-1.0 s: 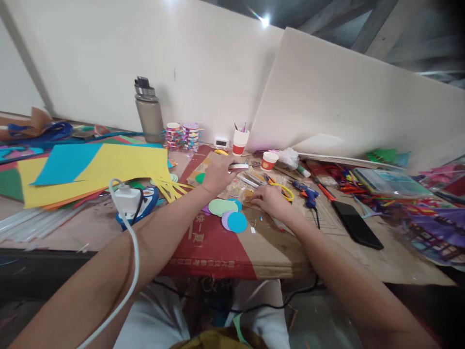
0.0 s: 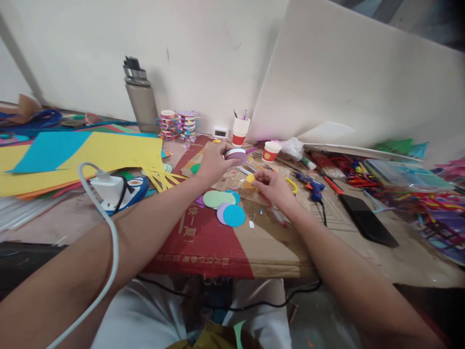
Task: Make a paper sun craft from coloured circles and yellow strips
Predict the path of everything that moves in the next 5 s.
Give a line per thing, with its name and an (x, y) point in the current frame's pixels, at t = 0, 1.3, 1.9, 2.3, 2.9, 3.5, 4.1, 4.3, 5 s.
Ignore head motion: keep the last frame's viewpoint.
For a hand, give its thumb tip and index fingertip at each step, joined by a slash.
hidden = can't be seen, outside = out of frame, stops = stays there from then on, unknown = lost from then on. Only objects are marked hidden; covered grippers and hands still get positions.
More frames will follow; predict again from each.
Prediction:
purple and blue layered paper disc with rays: (235, 155) (239, 158) (244, 162) (249, 170) (248, 172) (250, 168) (252, 167) (252, 169) (255, 171)
short yellow paper strip: (251, 178) (260, 172) (272, 163) (260, 164) (258, 167) (266, 165) (271, 168) stops
left hand: (239, 161)/(236, 154) (245, 160)/(238, 159) (242, 163)/(243, 163) (244, 168)/(248, 172) (244, 170)/(248, 172) (254, 173)/(252, 157) (259, 169)/(252, 158) (258, 164)/(251, 158) (258, 160)/(248, 166)
right hand: (252, 183)/(252, 182) (259, 176)/(255, 177) (273, 166)/(273, 167) (268, 170)/(261, 169) (262, 175)/(253, 176) (263, 172)/(272, 154) (256, 171)/(263, 165) (254, 172)/(258, 171) (259, 173)/(265, 167)

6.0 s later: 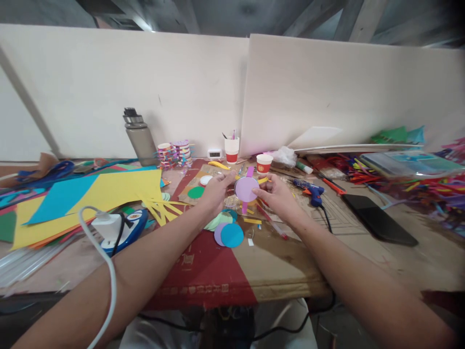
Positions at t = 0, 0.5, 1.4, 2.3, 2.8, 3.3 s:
left hand: (240, 170)/(237, 180) (239, 170)/(237, 181) (241, 173)/(242, 185) (249, 182)/(244, 186) stops

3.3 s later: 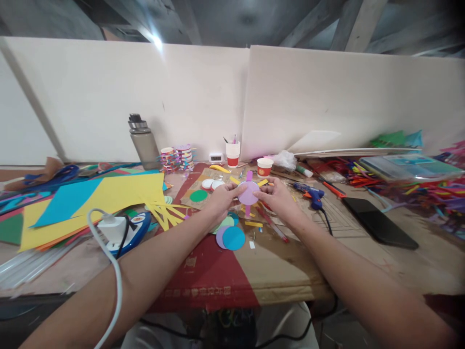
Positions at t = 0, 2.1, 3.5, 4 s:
purple and blue layered paper disc with rays: (248, 193) (226, 176) (221, 172) (222, 180)
blue hot glue gun: (313, 195) hidden (276, 168) (279, 167)
short yellow paper strip: (262, 182) (236, 161) hidden (217, 188)
left hand: (251, 186)/(247, 190) (230, 178)/(227, 175) (227, 178)/(225, 175) (223, 186)/(219, 178)

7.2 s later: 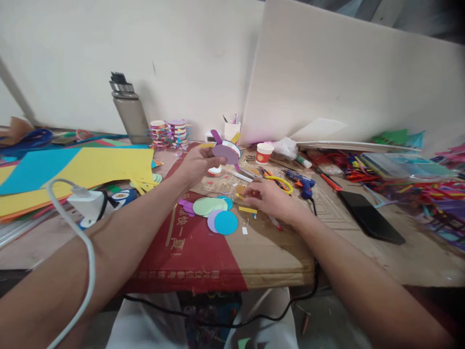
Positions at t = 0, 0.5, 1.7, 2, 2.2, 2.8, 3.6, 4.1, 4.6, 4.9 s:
purple and blue layered paper disc with rays: (227, 153) (228, 154) (228, 155) (227, 155) (228, 155) (226, 153) (232, 163) (238, 184) (236, 182) (233, 178)
short yellow paper strip: (236, 138) (238, 140) (237, 139) (236, 138) (237, 139) (235, 135) (239, 150) (235, 190) (229, 187) (228, 180)
short yellow paper strip: (248, 209) (243, 210) (242, 210) (245, 199) (251, 183) (238, 197) (256, 169) (266, 162) (263, 175) (250, 177)
left hand: (227, 161)/(227, 155) (229, 163)/(229, 157) (228, 163)/(227, 158) (227, 162)/(227, 157) (228, 163)/(228, 157) (228, 161)/(226, 155) (232, 171)/(232, 167) (237, 185)/(236, 179) (236, 186)/(235, 179) (234, 180)/(232, 174)
right hand: (246, 201)/(245, 200) (247, 210)/(248, 211) (248, 209)/(250, 215) (249, 200)/(248, 204) (251, 186)/(253, 185) (242, 192)/(239, 193) (254, 176)/(254, 176) (257, 169)/(259, 169) (251, 178)/(252, 178) (251, 179)/(252, 181)

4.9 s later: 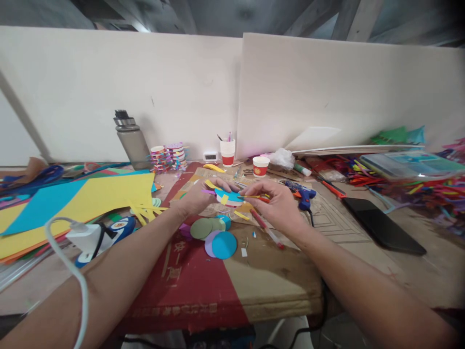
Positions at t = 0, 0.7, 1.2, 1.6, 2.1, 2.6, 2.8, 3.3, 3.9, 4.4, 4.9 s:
purple and blue layered paper disc with rays: (229, 198) (230, 180) (225, 176) (223, 182) (226, 194) (228, 197) (228, 198) (227, 195) (222, 192) (222, 193) (226, 196)
short yellow paper strip: (225, 200) (234, 161) (229, 155) (225, 174) (219, 199) (222, 205) (223, 203) (222, 197) (214, 194) (216, 194) (219, 197)
short yellow paper strip: (242, 198) (252, 182) (248, 183) (246, 188) (242, 192) hidden hidden hidden hidden hidden hidden
left hand: (230, 200)/(228, 193) (231, 190)/(231, 184) (224, 183)/(226, 178) (223, 189)/(225, 185) (226, 201)/(224, 191) (227, 202)/(227, 193) (226, 201)/(227, 193) (228, 200)/(227, 192) (223, 197)/(221, 189) (223, 197)/(221, 190) (226, 199)/(224, 192)
right hand: (246, 197)/(247, 199) (247, 195)/(245, 175) (258, 180)/(259, 179) (254, 184)/(245, 186) (245, 195)/(243, 195) (251, 195)/(246, 197) (251, 198)/(244, 199) (247, 198)/(240, 199) (266, 173)/(265, 176) (240, 204)/(241, 187) (245, 196)/(244, 196)

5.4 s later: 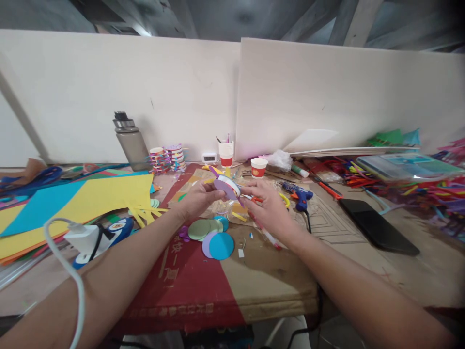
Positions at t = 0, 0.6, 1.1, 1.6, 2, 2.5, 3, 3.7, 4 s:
short yellow paper strip: (227, 174) (237, 164) (227, 171) (230, 168) (233, 166) (236, 164) hidden hidden hidden
short yellow paper strip: hidden (247, 191) (246, 200) (247, 197) (247, 196) (248, 194) (245, 202) hidden hidden
right hand: (241, 198)/(233, 194) (241, 191)/(237, 192) (246, 190)/(236, 190) (245, 195)/(231, 195) (244, 193)/(232, 192) (248, 183)/(237, 190) (245, 194)/(236, 195) (244, 199)/(234, 199) (243, 201)/(232, 199)

